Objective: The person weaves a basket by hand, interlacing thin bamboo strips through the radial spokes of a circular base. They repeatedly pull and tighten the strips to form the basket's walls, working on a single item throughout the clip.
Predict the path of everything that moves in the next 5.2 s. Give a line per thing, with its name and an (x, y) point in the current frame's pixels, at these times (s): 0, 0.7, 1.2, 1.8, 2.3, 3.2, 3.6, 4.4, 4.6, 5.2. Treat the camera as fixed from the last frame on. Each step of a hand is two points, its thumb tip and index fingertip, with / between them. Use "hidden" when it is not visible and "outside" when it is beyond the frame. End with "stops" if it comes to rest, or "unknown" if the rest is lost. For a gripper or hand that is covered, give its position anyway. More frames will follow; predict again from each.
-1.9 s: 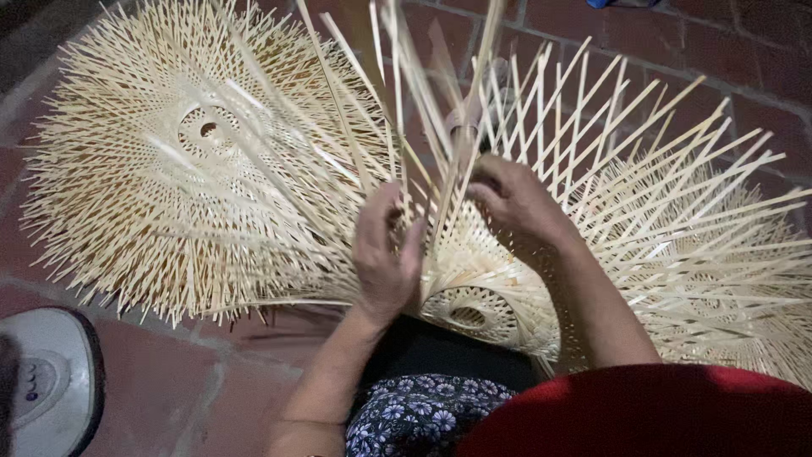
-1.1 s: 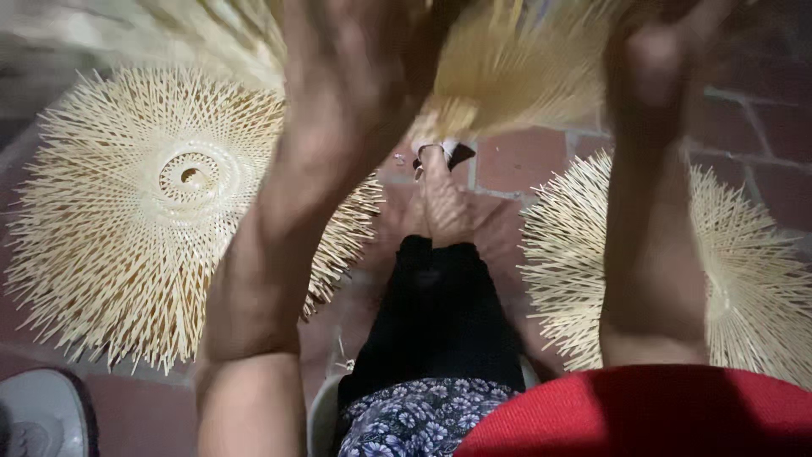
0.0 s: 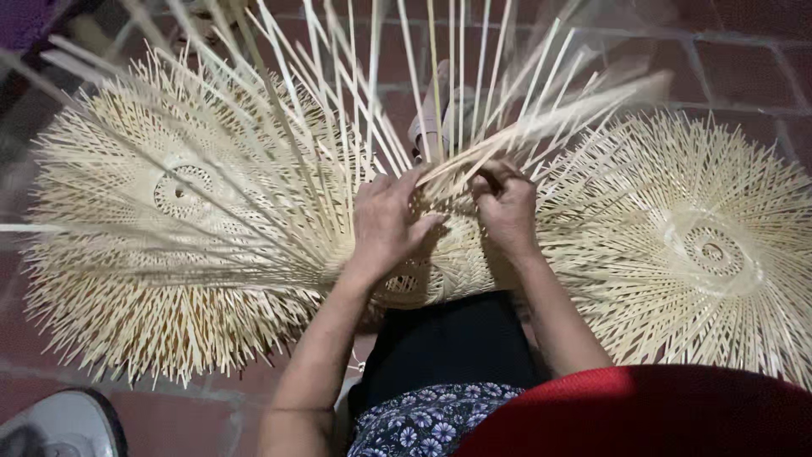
left hand: (438, 218)/(424, 180) (438, 212)/(433, 206) (431, 219)/(424, 200) (429, 215)/(431, 201) (442, 227)/(443, 213) (431, 215)/(422, 209) (434, 216)/(429, 210) (447, 219)/(445, 209) (430, 209)/(429, 197) (436, 216)/(433, 215)
right hand: (480, 178)/(469, 168) (450, 194)/(453, 182) (472, 189)/(474, 168) (451, 204)/(449, 187) (442, 196)/(443, 189) (471, 180)/(470, 166) (458, 176)/(459, 175) (455, 184)/(455, 156) (466, 207)/(462, 187) (448, 174)/(449, 173)

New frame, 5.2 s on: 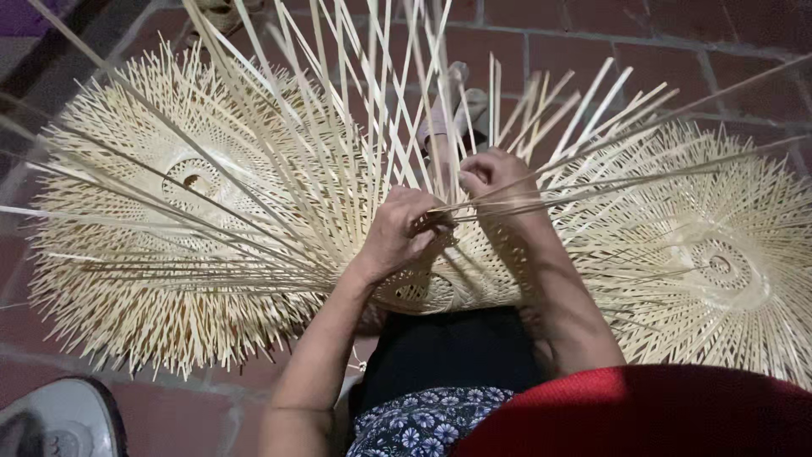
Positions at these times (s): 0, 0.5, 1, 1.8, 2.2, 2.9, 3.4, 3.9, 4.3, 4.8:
left hand: (449, 218)/(446, 217) (452, 223)/(444, 213) (450, 213)/(438, 202) (445, 222)/(422, 181) (438, 216)/(432, 205) (426, 213)/(424, 199) (442, 222)/(443, 208) (424, 213)/(433, 200) (443, 222)/(440, 208) (441, 217)/(433, 211)
right hand: (462, 176)/(464, 175) (461, 197)/(462, 192) (465, 171)/(467, 152) (470, 168)/(465, 169) (473, 180)/(478, 168) (509, 220)/(485, 202) (454, 177)/(457, 177) (482, 202)/(480, 197) (462, 173)/(466, 149) (455, 182)/(459, 175)

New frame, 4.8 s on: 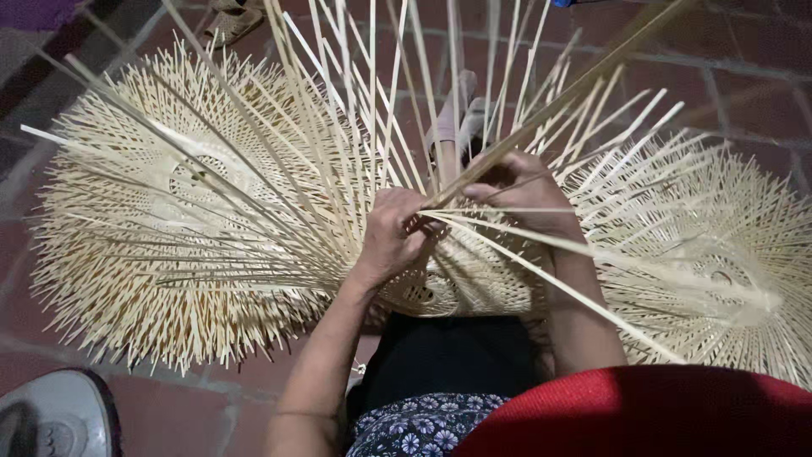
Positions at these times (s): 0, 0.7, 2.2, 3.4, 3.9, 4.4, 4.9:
left hand: (446, 220)/(439, 214) (468, 233)/(462, 221) (460, 226)/(458, 220) (396, 199)/(372, 186) (444, 233)/(431, 197) (435, 215)/(430, 201) (450, 230)/(444, 221)
right hand: (462, 186)/(466, 180) (438, 197)/(441, 175) (444, 192)/(439, 183) (462, 166)/(472, 132) (470, 163)/(469, 155) (488, 196)/(474, 191) (457, 175)/(462, 160)

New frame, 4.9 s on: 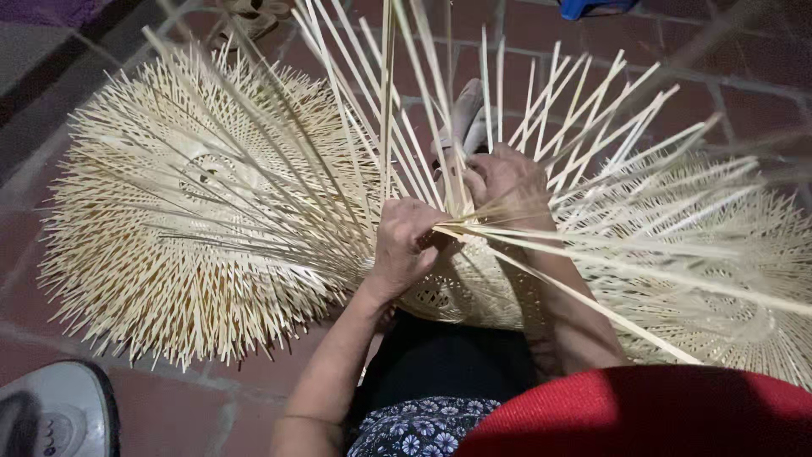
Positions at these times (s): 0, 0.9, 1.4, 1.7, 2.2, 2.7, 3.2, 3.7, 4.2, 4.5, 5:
left hand: (458, 235)/(452, 226) (446, 220)/(437, 217) (455, 226)/(453, 221) (454, 221)/(448, 215) (465, 229)/(467, 223) (452, 221)/(446, 219) (462, 230)/(458, 221) (460, 226)/(455, 217) (460, 226)/(452, 198) (429, 200)/(388, 169) (460, 225)/(437, 195)
right hand: (465, 182)/(471, 168) (486, 201)/(478, 193) (466, 181)/(468, 175) (467, 170)/(471, 170) (446, 200)/(448, 190) (473, 172)/(479, 140) (466, 179)/(468, 172) (443, 201)/(442, 191) (466, 178)/(472, 150) (476, 175)/(471, 169) (496, 173)/(498, 169)

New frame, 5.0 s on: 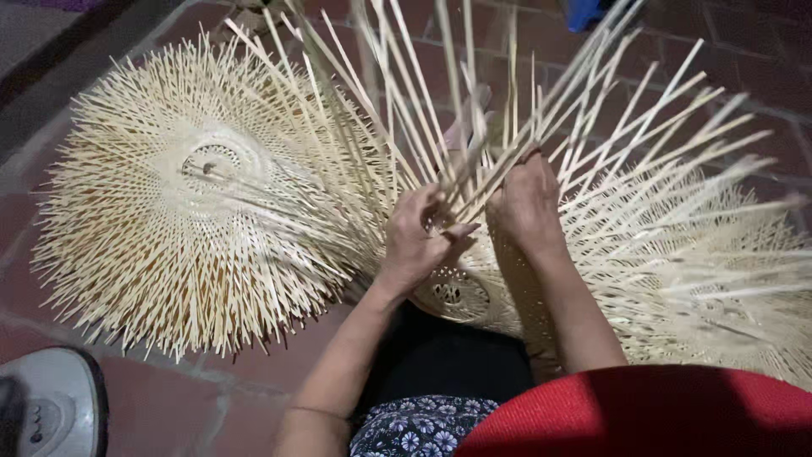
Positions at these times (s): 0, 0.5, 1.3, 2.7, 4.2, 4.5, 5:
partly woven bamboo basket with long spokes: (480, 264) (488, 272) (495, 269) stops
left hand: (467, 224)/(445, 194) (480, 231)/(468, 215) (467, 220)/(461, 213) (487, 226)/(480, 214) (485, 233)/(476, 221) (479, 225)/(473, 217) (467, 213)/(465, 213)
right hand: (502, 175)/(504, 171) (502, 185)/(505, 172) (520, 198)/(517, 179) (506, 186)/(502, 182) (499, 168)/(507, 154) (506, 182)/(507, 181) (533, 207)/(527, 209)

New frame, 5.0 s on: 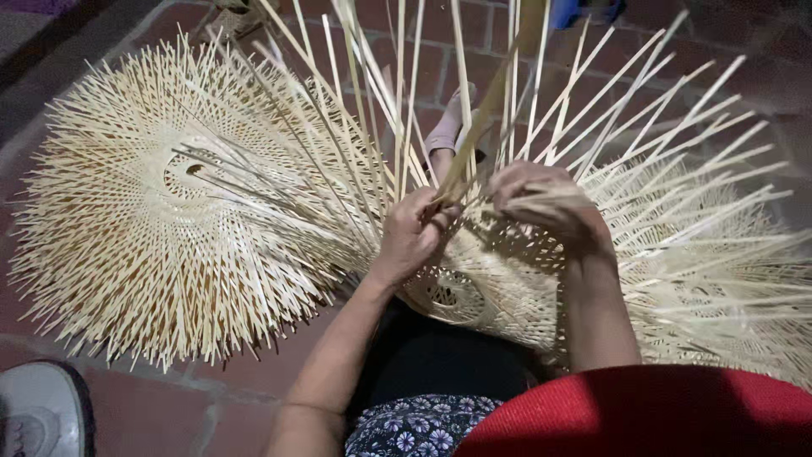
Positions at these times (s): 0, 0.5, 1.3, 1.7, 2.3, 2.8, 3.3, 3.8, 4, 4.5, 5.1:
partly woven bamboo basket with long spokes: (485, 267) (484, 270) (491, 273) (480, 282) (483, 263) (488, 270) (487, 267) (490, 268) (475, 259) stops
left hand: (452, 213)/(451, 212) (464, 226)/(460, 212) (458, 213)/(455, 201) (451, 239)/(443, 204) (414, 210)/(403, 196) (442, 220)/(431, 198) (451, 233)/(446, 202) (445, 231)/(442, 201) (445, 224)/(437, 202) (446, 216)/(434, 203) (449, 221)/(430, 201)
right hand: (516, 205)/(511, 208) (483, 173)/(484, 167) (517, 209)/(498, 202) (470, 194)/(467, 181) (490, 185)/(489, 183) (497, 186)/(493, 185) (504, 190)/(499, 185) (515, 183)/(513, 163) (528, 190)/(531, 165) (513, 216)/(512, 231) (519, 231)/(512, 223)

